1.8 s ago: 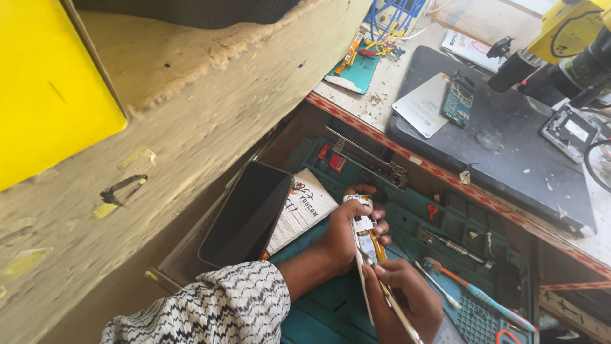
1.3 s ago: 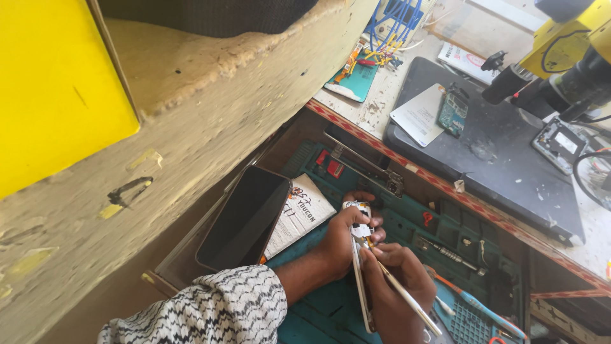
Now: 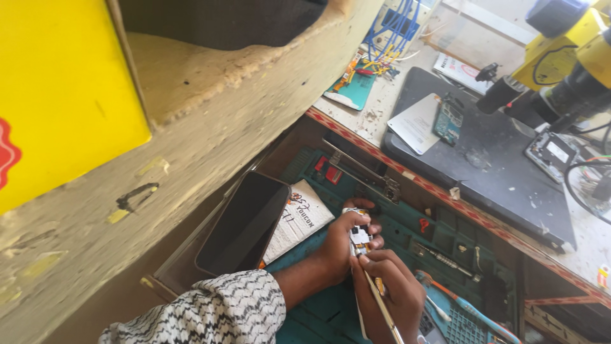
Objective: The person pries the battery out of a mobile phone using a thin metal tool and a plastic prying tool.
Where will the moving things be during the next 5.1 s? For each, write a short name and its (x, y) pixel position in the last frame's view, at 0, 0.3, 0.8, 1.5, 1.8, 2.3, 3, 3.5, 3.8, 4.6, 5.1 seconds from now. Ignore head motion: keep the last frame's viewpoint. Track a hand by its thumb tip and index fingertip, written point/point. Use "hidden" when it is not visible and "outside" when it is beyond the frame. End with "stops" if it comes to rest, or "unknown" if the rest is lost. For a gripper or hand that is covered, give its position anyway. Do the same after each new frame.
opened white smartphone: (362, 254) (365, 247) (369, 270) (366, 275) (367, 273) (365, 272) stops
thin metal blade tool: (381, 305) (385, 297) outside outside outside outside (422, 317) (416, 317) (416, 318) (413, 319) (421, 318)
left hand: (363, 217)/(368, 204) (367, 216)/(372, 203) (366, 215)/(370, 204) (363, 221)/(371, 208) (364, 222)/(374, 208) (369, 223)/(378, 213) (372, 223)/(379, 217) (368, 223)/(374, 217) stops
right hand: (352, 261)/(365, 267) (357, 256)/(370, 261) outside outside outside outside/(388, 330) (387, 308)/(377, 311) (380, 312)/(371, 317) (379, 313)/(372, 319) (377, 312)/(370, 318) (383, 307)/(374, 311)

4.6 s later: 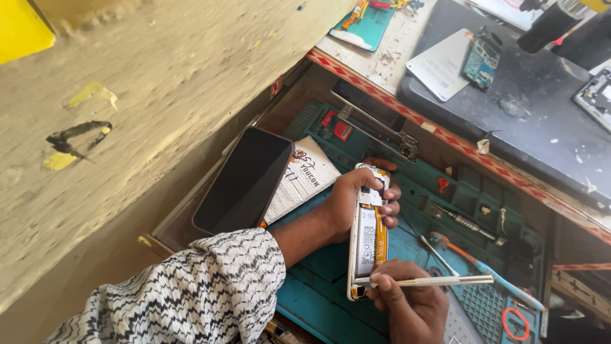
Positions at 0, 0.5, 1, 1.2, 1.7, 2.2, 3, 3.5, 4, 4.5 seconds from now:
thin metal blade tool: (425, 282) (434, 282) (428, 283) (429, 285) (416, 326) (435, 295) (438, 295) (435, 299) (428, 291) (433, 299)
right hand: (386, 274)/(378, 280) (393, 269)/(383, 273) (387, 271)/(379, 275) (386, 274)/(378, 278) (379, 296)/(377, 290) (388, 277)/(378, 277) (392, 281)/(380, 282) (384, 279)/(376, 273) stops

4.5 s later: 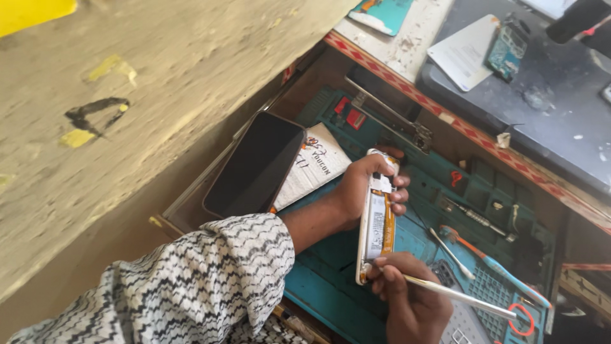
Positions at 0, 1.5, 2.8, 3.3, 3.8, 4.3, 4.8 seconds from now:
thin metal blade tool: (442, 290) (438, 271) (433, 236) (420, 229) (429, 224) (435, 250) (422, 243)
left hand: (390, 171)/(400, 157) (388, 168)/(397, 159) (388, 168)/(392, 167) (388, 170)/(395, 161) stops
right hand: (391, 270)/(382, 265) (393, 257)/(382, 255) (393, 234)/(379, 246) (385, 234)/(376, 248) (390, 232)/(379, 242) (389, 242)/(377, 252) (390, 250)/(378, 260)

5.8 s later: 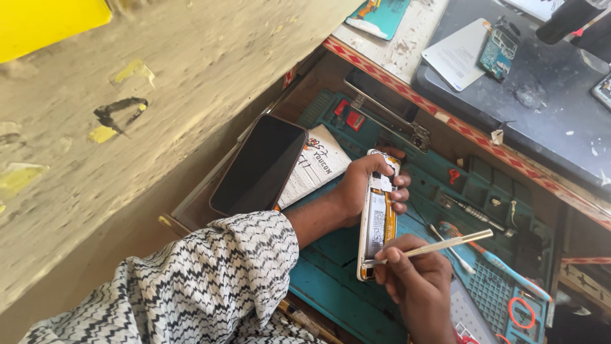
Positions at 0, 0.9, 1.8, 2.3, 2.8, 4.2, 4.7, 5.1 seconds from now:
opened white smartphone: (378, 216) (379, 213) (377, 213) (376, 216) (376, 216) (383, 215) (404, 239) (406, 277)
thin metal blade tool: (429, 248) (430, 244) (425, 240) (428, 242) (424, 240) (476, 298) (521, 290) (545, 260)
left hand: (389, 167)/(399, 156) (389, 165)/(402, 155) (390, 163)/(389, 165) (387, 165)/(390, 165) (387, 168)/(397, 157) (387, 157)/(405, 147) (312, 150)/(413, 67) (437, 215)/(432, 263)
right hand: (395, 244)/(381, 255) (396, 242)/(381, 253) (394, 243)/(381, 255) (393, 242)/(379, 252) (393, 239)/(381, 249) (457, 292)/(460, 268) (472, 278)/(444, 241) (481, 255)/(471, 236)

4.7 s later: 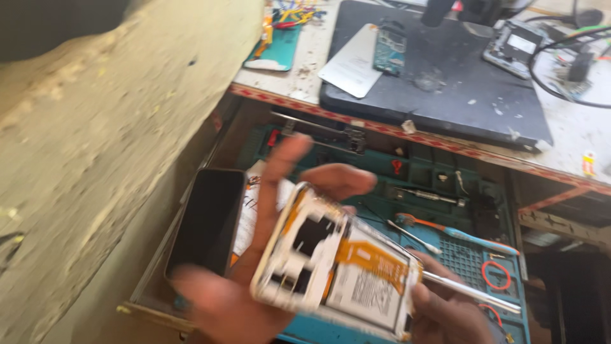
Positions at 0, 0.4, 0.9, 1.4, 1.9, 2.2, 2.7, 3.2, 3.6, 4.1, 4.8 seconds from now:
opened white smartphone: (338, 268) (365, 298) (360, 239) (348, 245) (349, 246) (348, 247) stops
thin metal blade tool: (463, 290) (476, 259) (475, 230) (448, 220) (450, 220) (446, 219) (444, 220) (437, 223) (438, 221) (430, 222) (420, 222)
left hand: (186, 236)/(294, 136) (379, 235)/(390, 279) (388, 183)/(406, 240) (378, 188)/(404, 244) (382, 198)/(400, 252) (381, 200)/(397, 253) (377, 202)/(394, 254) (378, 199)/(393, 255) (378, 203)/(392, 258) (380, 206)/(390, 256) (382, 209)/(385, 256)
right hand: (420, 288)/(396, 256) (423, 264)/(416, 248) (447, 200)/(432, 191) (429, 211)/(422, 209) (429, 212)/(423, 215) (423, 211)/(418, 214) (420, 213)/(414, 218) (413, 217)/(406, 221) (414, 214)/(408, 219) (405, 217)/(399, 223) (397, 219)/(391, 223)

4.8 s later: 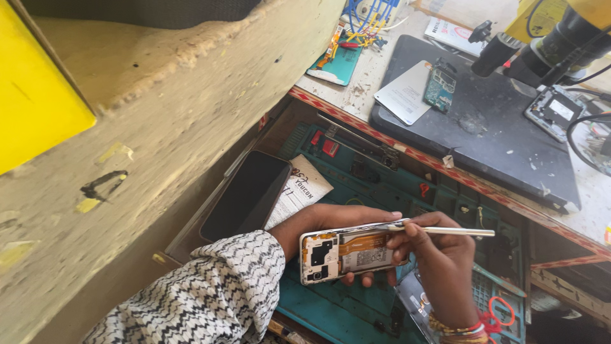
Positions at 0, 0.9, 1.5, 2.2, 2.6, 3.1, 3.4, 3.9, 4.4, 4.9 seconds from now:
thin metal blade tool: (436, 230) (470, 252) (421, 293) (396, 292) (391, 294) (385, 283) (376, 281) (384, 284) (389, 283) (384, 295)
left hand: (396, 213)/(396, 262) (394, 215)/(409, 254) (396, 214)/(400, 261) (392, 215)/(408, 248) (397, 212)/(416, 239) (396, 212)/(421, 240) (399, 210)/(422, 242) (395, 213)/(412, 245) (396, 216)/(413, 252) (396, 215)/(413, 245)
right hand: (413, 225)/(406, 229) (433, 240)/(448, 227) (391, 255)/(395, 242) (366, 262)/(375, 253) (364, 259)/(376, 260) (363, 256)/(374, 257) (362, 256)/(367, 255) (362, 261)/(376, 259) (367, 256)/(380, 259) (363, 256)/(373, 258)

